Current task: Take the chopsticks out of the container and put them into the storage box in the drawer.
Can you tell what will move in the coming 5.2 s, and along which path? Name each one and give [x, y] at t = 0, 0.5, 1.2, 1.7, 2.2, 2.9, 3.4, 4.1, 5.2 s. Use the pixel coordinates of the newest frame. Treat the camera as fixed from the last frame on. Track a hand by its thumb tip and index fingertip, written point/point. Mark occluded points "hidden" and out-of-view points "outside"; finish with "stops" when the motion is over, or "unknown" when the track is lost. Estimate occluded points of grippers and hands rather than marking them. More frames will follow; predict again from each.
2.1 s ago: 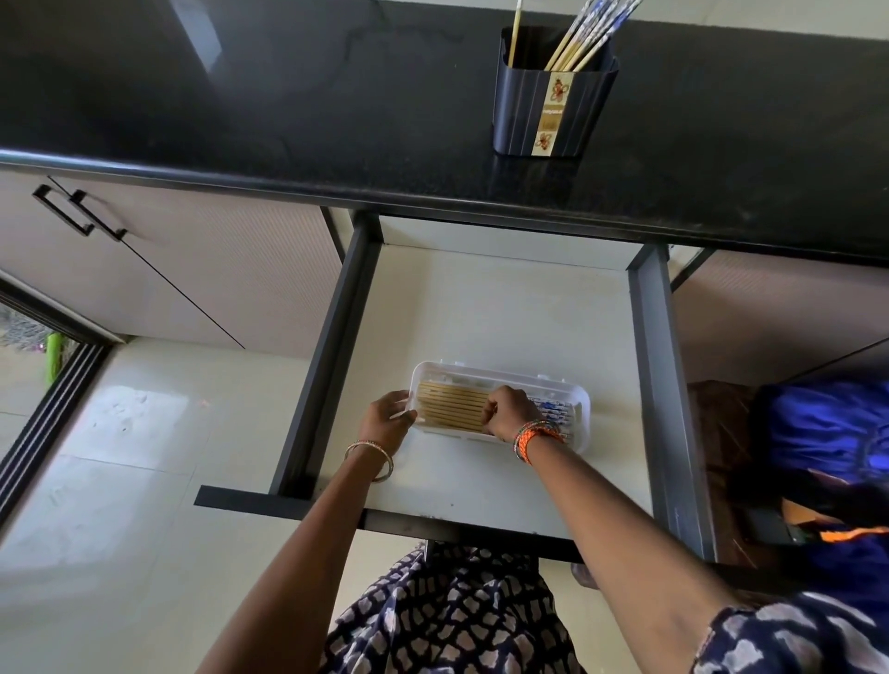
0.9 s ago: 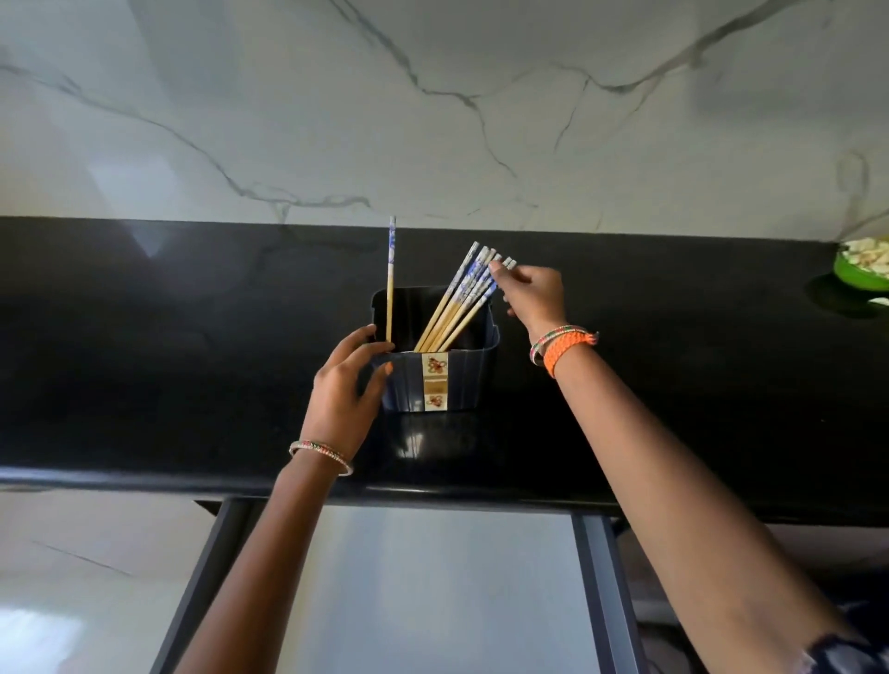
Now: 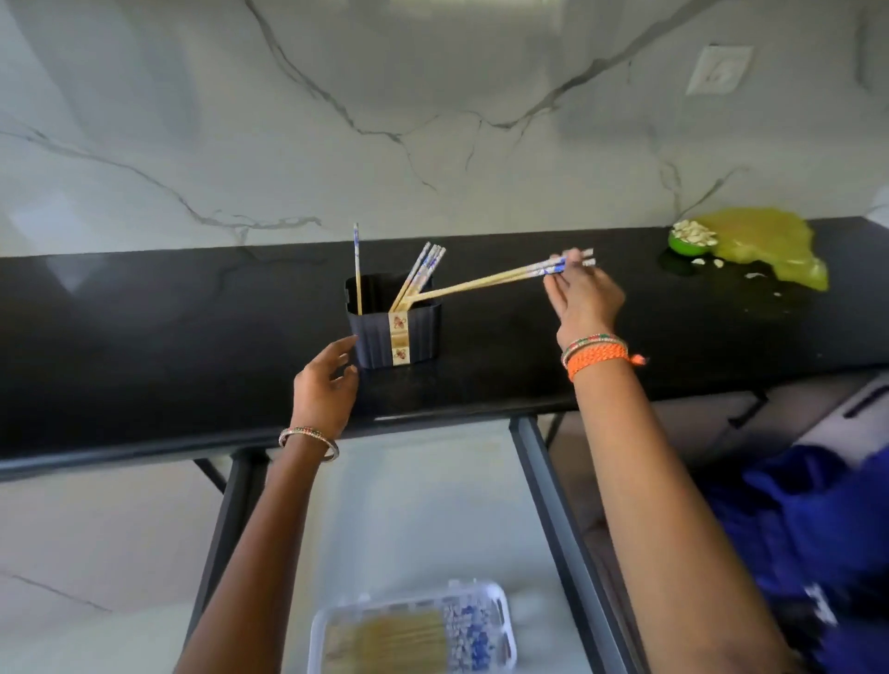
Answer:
wooden chopstick pair with blue-white tops: [503, 277] [428, 632] [403, 625] hidden hidden hidden hidden hidden hidden
wooden chopstick pair with blue-white tops: [418, 283] [418, 283] [418, 283] [418, 283] [418, 283] [425, 268] [487, 272] [412, 637] [399, 629]
left hand: [349, 368]/[353, 337] [312, 626]/[322, 594] [311, 637]/[317, 618] [312, 585]/[326, 560] [348, 332]/[339, 299] [366, 327]/[354, 293] [347, 382]/[334, 341] [308, 644]/[319, 658] [321, 656]/[320, 641]
right hand: [563, 250]/[556, 254] [497, 606]/[493, 604] [460, 595]/[465, 597] [437, 582]/[437, 577] [452, 299]/[445, 291] [440, 237]/[440, 240] [547, 253]/[548, 250] [467, 626]/[471, 619] [437, 619]/[429, 618]

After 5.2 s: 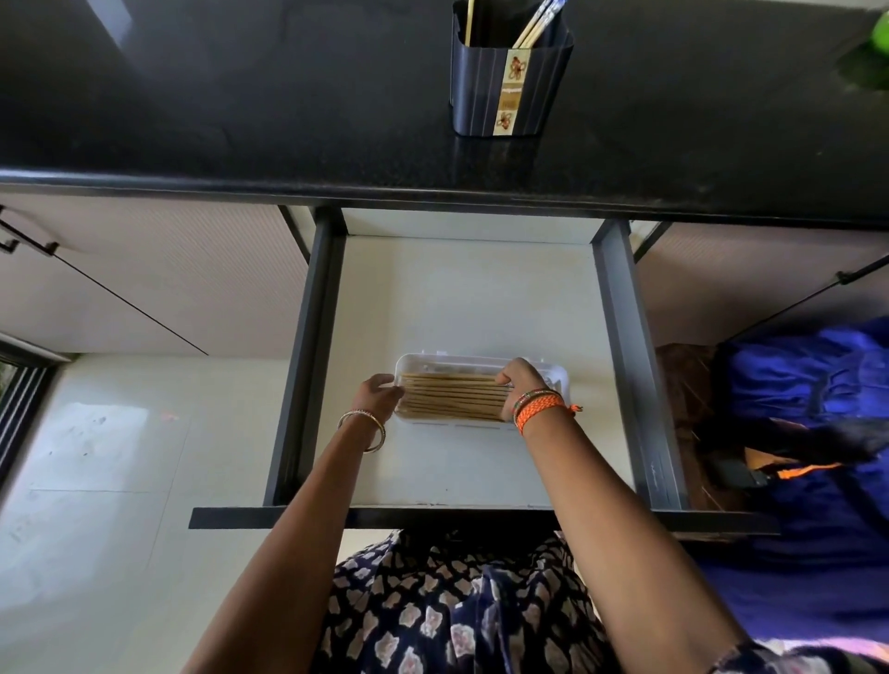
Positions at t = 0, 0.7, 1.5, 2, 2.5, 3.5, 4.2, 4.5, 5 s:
wooden chopstick pair with blue-white tops: [539, 25] [539, 25] outside [504, 320] [479, 382] hidden hidden hidden hidden
wooden chopstick pair with blue-white tops: hidden hidden [539, 25] [539, 25] [539, 25] [497, 19] outside [519, 281] [479, 394]
left hand: [401, 392]/[398, 384] [460, 41]/[459, 12] [455, 58]/[471, 22] [394, 310]/[408, 294] [402, 368]/[408, 350] outside [423, 68]/[430, 39] [402, 279]/[415, 258] [402, 392]/[391, 375]
right hand: [506, 382]/[497, 382] outside outside [565, 319]/[577, 313] [532, 384]/[531, 386] outside outside [576, 269]/[581, 267] [535, 375]/[525, 371]

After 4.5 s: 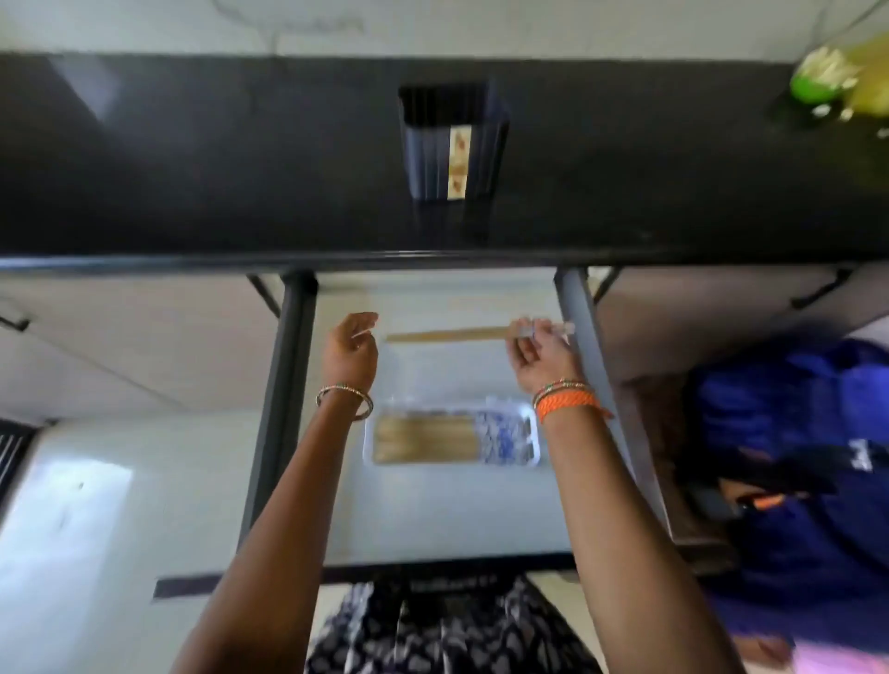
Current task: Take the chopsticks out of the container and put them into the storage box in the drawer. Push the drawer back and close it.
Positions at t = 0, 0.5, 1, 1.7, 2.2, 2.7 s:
wooden chopstick pair with blue-white tops: [478, 333] [454, 441] hidden hidden hidden hidden
white kitchen drawer with dark sides: [447, 417] [447, 417] [447, 417] [439, 388] [436, 329] [440, 313]
left hand: [362, 342]/[375, 319] [372, 449]/[361, 431] [363, 463]/[363, 462] [428, 539]/[439, 516] [425, 373]/[429, 358] [380, 285]/[394, 257]
right hand: [528, 321]/[531, 321] [504, 422]/[496, 417] [515, 472]/[491, 463] [526, 539]/[510, 538] [504, 373]/[486, 359] [491, 266]/[486, 238]

